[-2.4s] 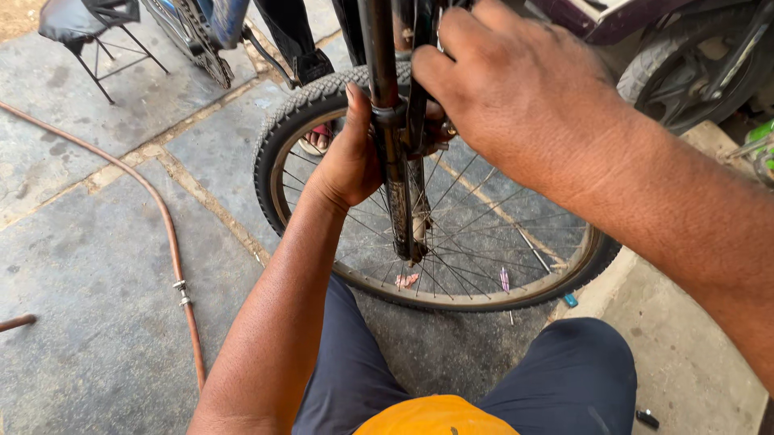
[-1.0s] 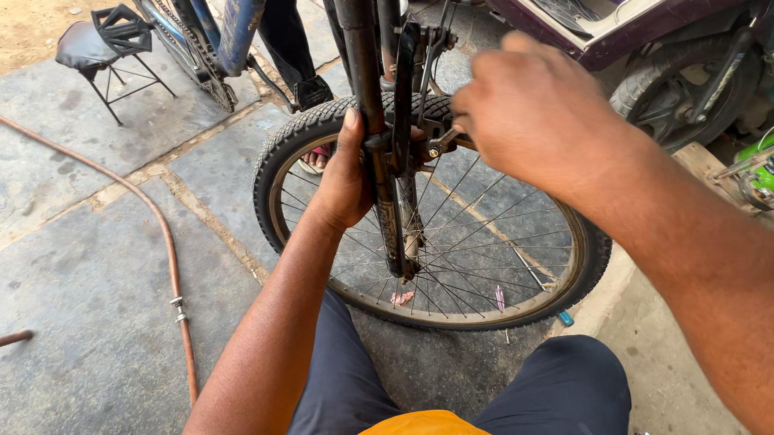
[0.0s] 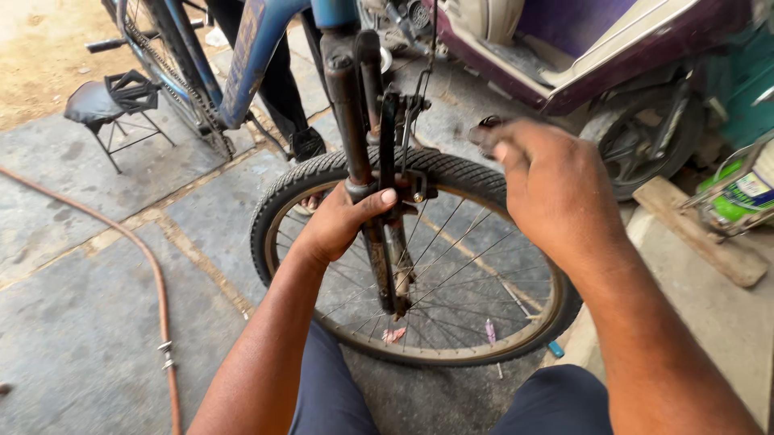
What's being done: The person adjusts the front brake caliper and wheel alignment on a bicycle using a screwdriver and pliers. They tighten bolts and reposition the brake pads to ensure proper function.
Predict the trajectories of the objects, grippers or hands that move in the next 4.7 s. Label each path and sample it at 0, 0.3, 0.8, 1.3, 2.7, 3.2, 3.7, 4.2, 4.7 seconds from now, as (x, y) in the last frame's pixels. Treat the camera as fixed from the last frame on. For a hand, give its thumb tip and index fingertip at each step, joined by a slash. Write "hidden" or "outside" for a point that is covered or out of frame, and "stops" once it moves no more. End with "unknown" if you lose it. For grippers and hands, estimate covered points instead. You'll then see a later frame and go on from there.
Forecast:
blue Hercules bicycle: (363, 179) (361, 178) (361, 173) (360, 165) (359, 169) (359, 171) (362, 171) (362, 161) (368, 141)
small metal wrench: (486, 135) (445, 131) (416, 155) (429, 48) (441, 136) (447, 87) (453, 51) (517, 109) (497, 92)
left hand: (396, 195)/(406, 183) (393, 196)/(406, 181) (391, 193)/(405, 185) (391, 196)/(400, 188) (389, 195)/(399, 185) (393, 197)/(403, 188) (394, 195)/(405, 191) (400, 187)/(354, 167) (404, 148)/(345, 114)
right hand: (484, 155)/(485, 151) (448, 145)/(446, 124) (405, 145)/(412, 127) (420, 32)/(422, 58) (435, 134)/(441, 125) (430, 77)/(443, 81) (444, 16)/(448, 49) (515, 74)/(521, 92) (503, 84)/(498, 91)

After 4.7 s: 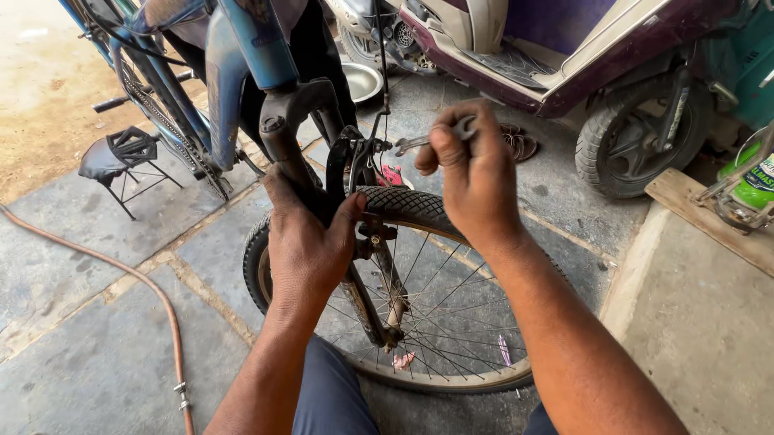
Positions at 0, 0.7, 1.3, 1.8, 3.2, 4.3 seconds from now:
blue Hercules bicycle: (321, 193) (312, 194) (300, 192) (328, 162) (338, 176) (344, 176)
small metal wrench: (435, 138) (396, 122) (359, 85) (371, 70) (333, 102) (360, 74)
left hand: (357, 196)/(295, 170) (361, 195)/(300, 170) (346, 235)/(284, 198) (364, 183)/(345, 143) (361, 193)/(351, 150) (369, 186)/(360, 163)
right hand: (436, 131)/(439, 134) (377, 119)/(394, 119) (342, 77)/(361, 86) (346, 62)/(360, 82) (314, 108)/(341, 108) (338, 48)/(346, 49)

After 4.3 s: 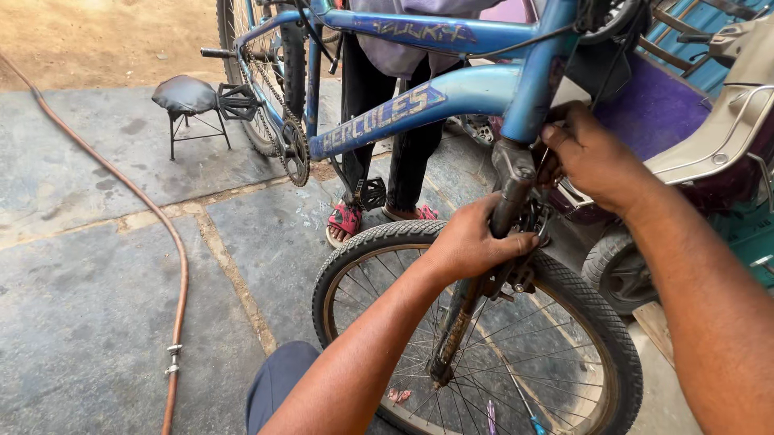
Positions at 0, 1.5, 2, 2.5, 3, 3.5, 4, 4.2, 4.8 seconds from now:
blue Hercules bicycle: (498, 224) (505, 223) (503, 222) (503, 224) (504, 221) (507, 237) (532, 253) (501, 245) (474, 236)
small metal wrench: (547, 151) hidden hidden hidden hidden (558, 158) (683, 338) hidden hidden
left hand: (532, 243)/(511, 218) (540, 241)/(515, 208) (544, 241)/(519, 207) (544, 243)/(517, 206) (543, 242)/(512, 208) (541, 270)/(497, 230) (551, 275)/(508, 239) (554, 278)/(511, 239) (494, 286)/(452, 213)
right hand: (545, 126)/(542, 127) (545, 119)/(535, 120) (547, 128)/(527, 126) (551, 126)/(535, 137) (550, 111)/(537, 121) (599, 87)/(574, 104) (673, 296)/(662, 282) (618, 325)/(606, 318) (592, 415)/(571, 406)

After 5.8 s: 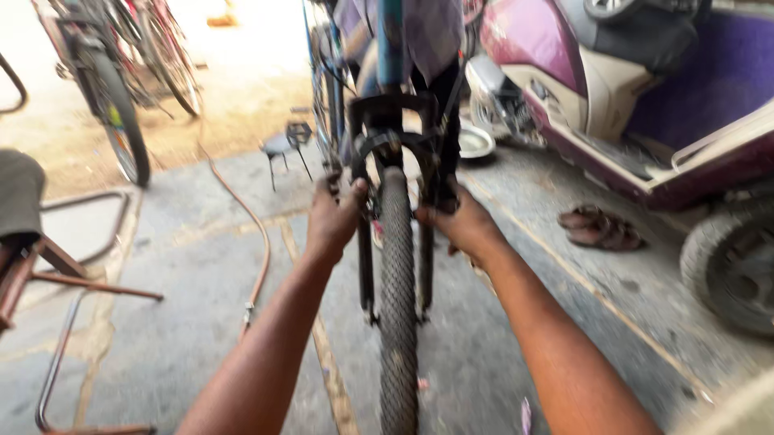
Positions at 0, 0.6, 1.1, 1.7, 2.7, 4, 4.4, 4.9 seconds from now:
blue Hercules bicycle: (392, 175) (387, 140) (393, 149) (393, 152) (393, 182) (375, 212) stops
small metal wrench: (479, 268) hidden hidden hidden (465, 322) (392, 257) (395, 235) (404, 228)
left hand: (368, 164)/(346, 154) (424, 119)/(399, 101) (431, 117)/(407, 152) (425, 122)/(405, 148) (410, 317)/(418, 274) (363, 240)/(387, 246) (367, 234)/(380, 220) (363, 236)/(376, 225)
right hand: (416, 214)/(441, 183) (438, 161)/(448, 162) (436, 153)/(433, 160) (423, 140)/(428, 146) (458, 316)/(461, 319) (395, 237)/(381, 242) (388, 224)/(385, 227) (387, 218)/(383, 197)

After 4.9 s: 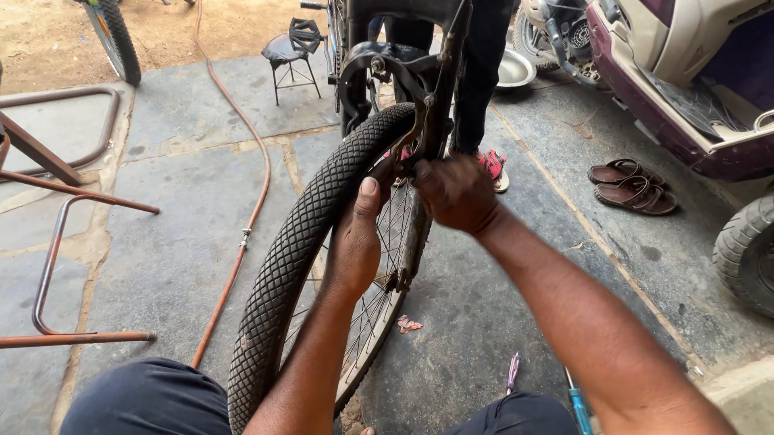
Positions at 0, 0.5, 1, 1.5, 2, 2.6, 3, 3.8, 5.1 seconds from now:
blue Hercules bicycle: (377, 151) (369, 147) (375, 147) (373, 146) (374, 144) (371, 172) (363, 157) stops
small metal wrench: (416, 179) (413, 144) (409, 204) (403, 201) (407, 183) (545, 384) outside hidden (436, 182)
metal pliers: hidden hidden hidden hidden hidden hidden outside (502, 356) (349, 213)
left hand: (366, 182)/(383, 167) (360, 184)/(385, 164) (356, 183)/(390, 168) (356, 183)/(390, 167) (351, 184)/(392, 164) (327, 200)/(348, 170) (377, 429)/(378, 424) (490, 394)/(447, 349) (403, 241)/(413, 248)
right hand: (397, 163)/(395, 137) (423, 129)/(432, 124) (417, 183)/(399, 198) (408, 184)/(390, 201) (399, 179)/(405, 164) (443, 181)/(443, 164) outside (529, 342)/(528, 332) (410, 189)/(407, 162)

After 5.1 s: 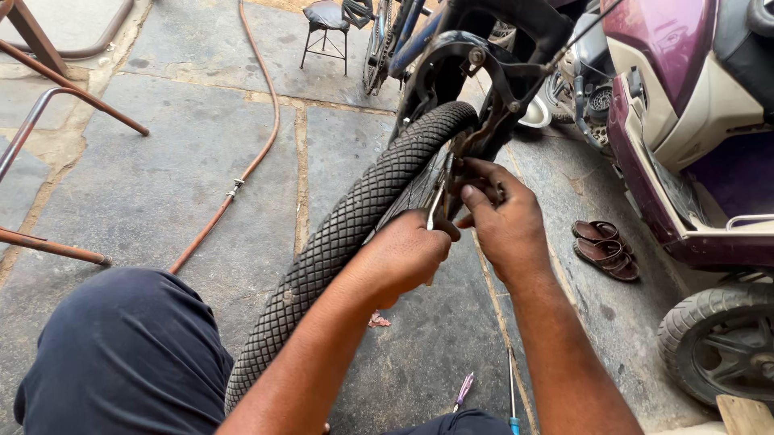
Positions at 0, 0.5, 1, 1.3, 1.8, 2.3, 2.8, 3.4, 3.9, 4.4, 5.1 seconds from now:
small metal wrench: (493, 193) (483, 199) (485, 185) (486, 181) (475, 188) (466, 198) (467, 190) (470, 194) (473, 188) (473, 193) (481, 156)
metal pliers: (435, 196) (456, 224) (449, 208) (460, 218) (470, 199) (464, 215) (462, 191) (457, 213) (467, 216) (467, 211) (459, 203)
left hand: (447, 240)/(451, 250) (445, 235)/(444, 244) (447, 209)/(433, 225) (435, 242)/(442, 243) (441, 234)/(441, 231) (441, 215)/(443, 235) (447, 194)/(437, 220) (426, 240)/(432, 236) (440, 219)/(444, 227) (438, 197)/(440, 231) (433, 213)/(441, 231)
right hand: (467, 192)/(468, 166) (460, 195)/(452, 178) (465, 175)/(456, 155) (465, 174)/(456, 156) (458, 179)/(445, 173) (443, 184)/(432, 183) (447, 172)/(436, 171) (446, 181)/(437, 180) (458, 172)/(445, 172) (453, 186)/(442, 189) (496, 159)/(492, 154)

